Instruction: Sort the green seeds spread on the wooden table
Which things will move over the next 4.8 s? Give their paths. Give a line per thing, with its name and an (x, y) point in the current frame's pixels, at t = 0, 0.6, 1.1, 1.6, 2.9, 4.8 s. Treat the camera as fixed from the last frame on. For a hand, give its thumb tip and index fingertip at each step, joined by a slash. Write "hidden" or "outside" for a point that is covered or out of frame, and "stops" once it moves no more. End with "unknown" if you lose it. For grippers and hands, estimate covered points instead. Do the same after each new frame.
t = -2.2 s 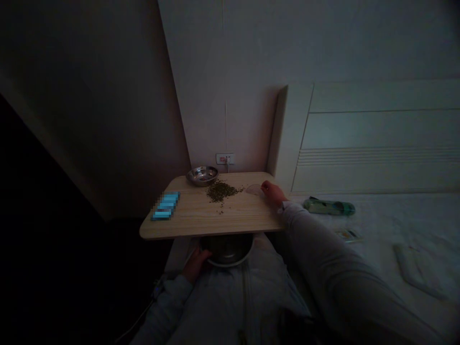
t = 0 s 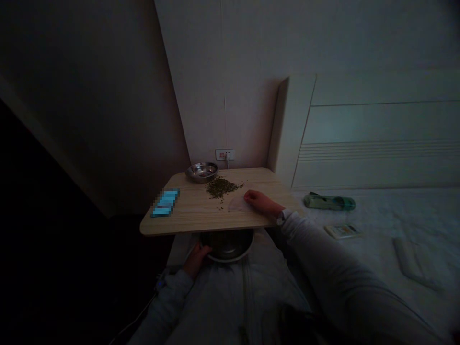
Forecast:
clear plastic scraper: (237, 205) (234, 213) (234, 220) (235, 214) (229, 197) (229, 219)
right hand: (246, 200)/(245, 201) (243, 206)/(243, 207) (242, 213)/(242, 214) (241, 210)/(242, 211) (237, 194)/(235, 194) (239, 212)/(237, 213)

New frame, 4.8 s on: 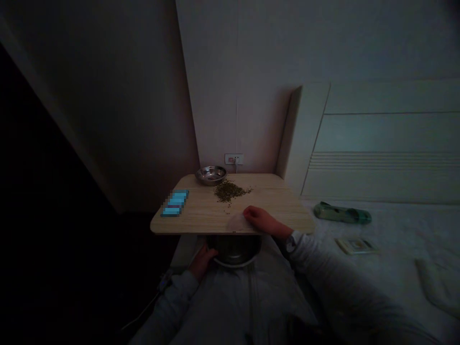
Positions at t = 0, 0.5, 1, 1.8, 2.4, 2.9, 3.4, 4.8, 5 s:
clear plastic scraper: (236, 223) (234, 225) (240, 205) (236, 209) (240, 209) (238, 208) stops
right hand: (246, 217)/(245, 218) (244, 219)/(244, 220) (247, 203)/(246, 203) (245, 206)/(244, 207) stops

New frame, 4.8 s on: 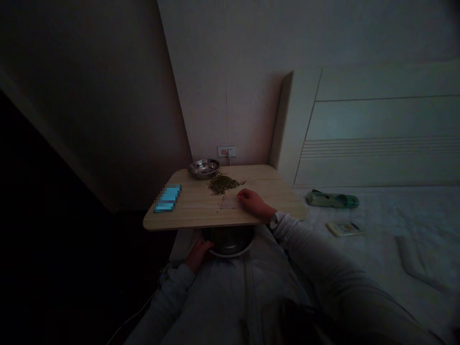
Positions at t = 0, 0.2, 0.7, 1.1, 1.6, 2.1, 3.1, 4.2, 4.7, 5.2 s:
clear plastic scraper: (230, 201) (230, 203) (224, 207) (225, 217) (227, 205) (232, 204) (245, 194) (227, 199) (223, 206) (221, 217)
right hand: (240, 198)/(238, 199) (239, 199)/(237, 199) (234, 202)/(231, 202) (232, 211)/(230, 212) (237, 203)/(235, 203) (241, 205)/(239, 203) (252, 195)/(251, 194) (235, 196)/(232, 194) (232, 200)/(228, 199) (229, 209)/(225, 207)

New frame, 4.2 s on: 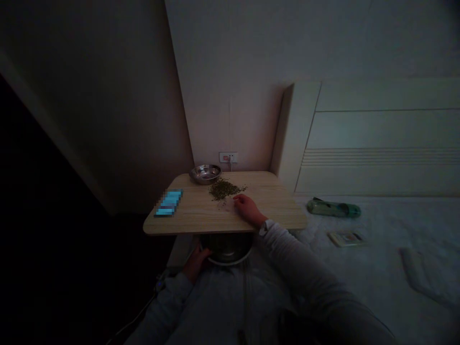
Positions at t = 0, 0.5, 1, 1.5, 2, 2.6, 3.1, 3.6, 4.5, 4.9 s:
clear plastic scraper: (228, 204) (223, 212) (222, 223) (233, 205) (236, 195) (233, 199) (232, 199) (230, 201) stops
right hand: (236, 202)/(233, 200) (233, 206)/(228, 205) (230, 214)/(225, 213) (242, 202)/(240, 201) (244, 196)/(242, 192) (240, 198)/(237, 194) (240, 198)/(236, 195) (238, 200)/(235, 196) stops

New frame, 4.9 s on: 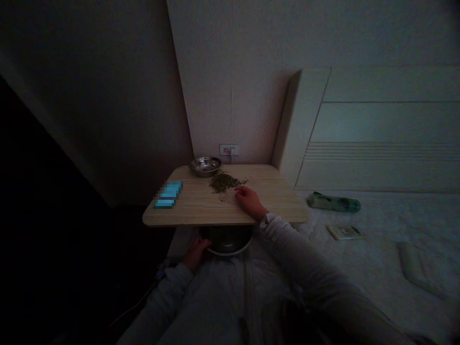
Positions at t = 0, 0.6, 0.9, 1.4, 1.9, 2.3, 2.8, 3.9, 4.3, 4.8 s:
clear plastic scraper: (228, 196) (228, 196) (228, 196) (227, 197) (221, 206) (223, 214) (227, 199) (242, 180) (221, 185) (223, 192)
right hand: (238, 195)/(234, 191) (238, 196)/(234, 192) (238, 195)/(235, 191) (237, 196)/(233, 191) (231, 203)/(227, 200) (232, 214)/(228, 210) (236, 202)/(233, 195) (250, 181)/(250, 180) (228, 185)/(227, 186) (231, 195)/(230, 195)

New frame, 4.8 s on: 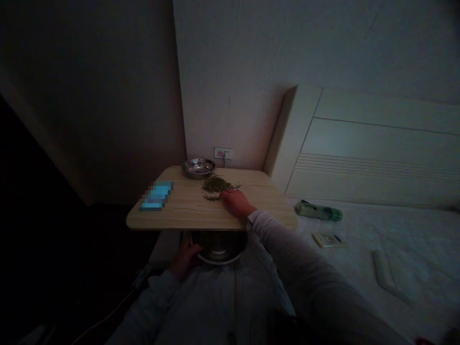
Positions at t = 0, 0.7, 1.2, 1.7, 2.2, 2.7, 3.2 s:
clear plastic scraper: (215, 196) (230, 195) (218, 206) (210, 215) (213, 201) (203, 209) (200, 223)
large steel bowl: (219, 246) (218, 245) (214, 245) (210, 244) (203, 245) stops
left hand: (204, 247)/(202, 238) (204, 248)/(203, 238) (199, 248)/(197, 239) (194, 247)/(193, 239) (183, 248)/(183, 242) (185, 247)/(185, 241) (189, 247)/(191, 239)
right hand: (224, 199)/(222, 200) (240, 194)/(237, 194) (227, 206)/(224, 207) (221, 212)/(217, 213) (222, 202)/(219, 203) (214, 208)/(211, 210) (210, 223)/(206, 224)

